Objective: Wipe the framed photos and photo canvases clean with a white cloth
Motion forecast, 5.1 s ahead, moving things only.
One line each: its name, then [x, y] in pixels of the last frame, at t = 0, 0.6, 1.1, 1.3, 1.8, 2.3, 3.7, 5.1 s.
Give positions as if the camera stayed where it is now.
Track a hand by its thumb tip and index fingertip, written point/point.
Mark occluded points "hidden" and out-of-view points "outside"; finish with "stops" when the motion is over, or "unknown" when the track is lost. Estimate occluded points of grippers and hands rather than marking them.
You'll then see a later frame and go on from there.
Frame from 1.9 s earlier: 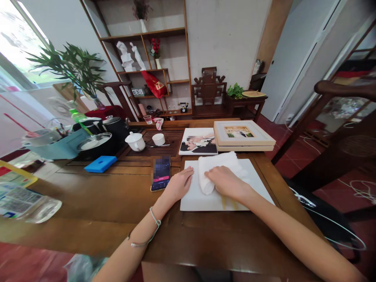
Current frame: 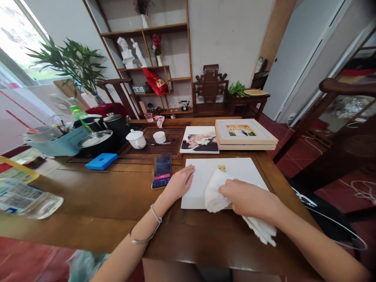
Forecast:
white cleaning cloth: [234, 204] [238, 170] [239, 162] [244, 179] [236, 162] [235, 185] [238, 215] [217, 198]
right hand: [237, 194]/[228, 198] [237, 176]/[230, 179] [236, 169]/[229, 169] [239, 178]/[231, 181] [236, 169]/[227, 165] [234, 180]/[224, 181] [231, 201]/[223, 205] [211, 220]/[193, 198]

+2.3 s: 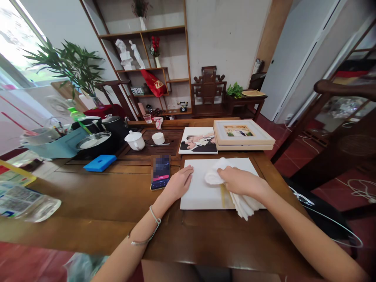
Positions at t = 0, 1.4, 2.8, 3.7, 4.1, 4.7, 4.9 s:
white cleaning cloth: [233, 185] [236, 215] [216, 198] [225, 180] [258, 198] [230, 170] [218, 177]
left hand: [191, 176]/[196, 171] [191, 176]/[196, 171] [187, 178]/[196, 171] [190, 175]/[195, 171] [191, 176]/[196, 171] [185, 176]/[190, 166] [183, 174]/[186, 161]
right hand: [232, 180]/[222, 181] [229, 201]/[221, 205] [210, 220]/[192, 198] [242, 197]/[216, 180] [264, 220]/[235, 191] [226, 184]/[214, 166] [218, 199]/[201, 180]

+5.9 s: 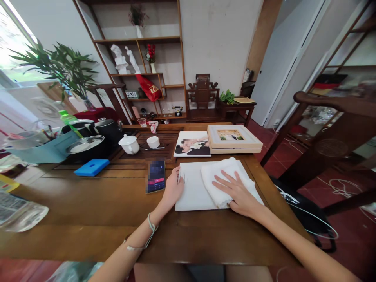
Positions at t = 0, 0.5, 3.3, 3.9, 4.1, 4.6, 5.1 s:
white cleaning cloth: [227, 181] [226, 181] [257, 192] stops
dark wedding photo canvas with white back: [216, 185] [217, 187] hidden hidden hidden [189, 171] [190, 158]
white canvas with couple close-up: [192, 144] [192, 144] [192, 144] [192, 143] [191, 141] [186, 135] [191, 139]
right hand: [236, 201]/[214, 183] [234, 202]/[212, 183] [199, 160]/[189, 148] [196, 154]/[189, 146] [196, 150]/[190, 145] [199, 143]/[190, 139] [197, 147]/[190, 144]

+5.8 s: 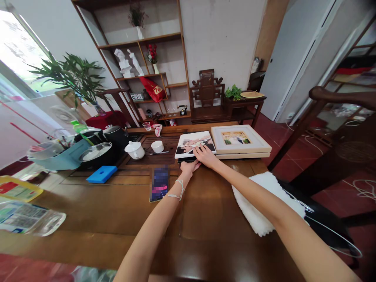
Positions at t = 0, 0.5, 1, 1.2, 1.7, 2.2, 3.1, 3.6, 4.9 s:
white cleaning cloth: [266, 202] [266, 202] [266, 202] [266, 202] [266, 202] [266, 202] [269, 182] [250, 184] [243, 172]
wood-framed golden-toned wedding photo: [239, 139] [239, 139] [239, 139] [239, 139] [237, 139] [237, 128] [216, 203] [221, 202] [222, 203]
left hand: [201, 159]/[195, 160] [200, 160]/[196, 162] [200, 165]/[196, 164] [205, 161]/[203, 162] [221, 146]/[218, 146] unknown
right hand: [198, 154]/[194, 150] [196, 156]/[192, 150] [209, 151]/[205, 148] [255, 133]/[254, 132] [258, 142]/[262, 141] [268, 137]/[267, 136] [281, 204]/[262, 187] [262, 200]/[252, 182] [250, 186]/[236, 170]

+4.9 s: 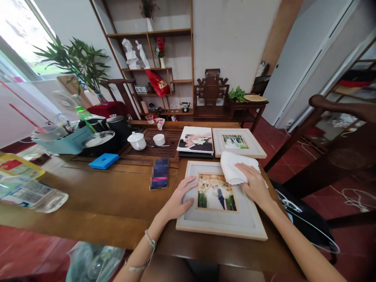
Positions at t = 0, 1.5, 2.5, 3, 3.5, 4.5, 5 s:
white cleaning cloth: [240, 168] [229, 211] [234, 174] [214, 197] [207, 206] [231, 216] [221, 174]
left hand: [194, 198]/[201, 184] [192, 195]/[199, 182] stops
right hand: [246, 182]/[234, 166] [238, 225]/[218, 210] [234, 187]/[224, 174] [214, 215]/[205, 199] [206, 223]/[196, 208] [244, 230]/[220, 216] [222, 186]/[211, 172]

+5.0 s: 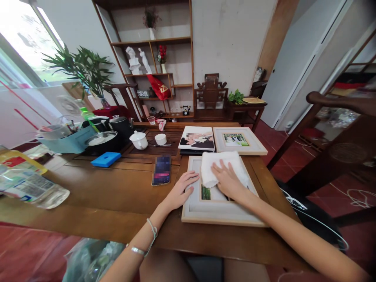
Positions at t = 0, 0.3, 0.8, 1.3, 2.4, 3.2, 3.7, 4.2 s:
white cleaning cloth: [223, 169] [229, 174] [211, 163] [238, 172] [237, 171] [248, 181] [244, 185] [218, 203]
right hand: [224, 181]/[213, 167] [231, 182]/[217, 174] [215, 173]/[201, 166] [239, 184]/[225, 172] [241, 186]/[226, 177] [243, 197]/[233, 192] [239, 202]/[225, 192] [213, 226]/[203, 213]

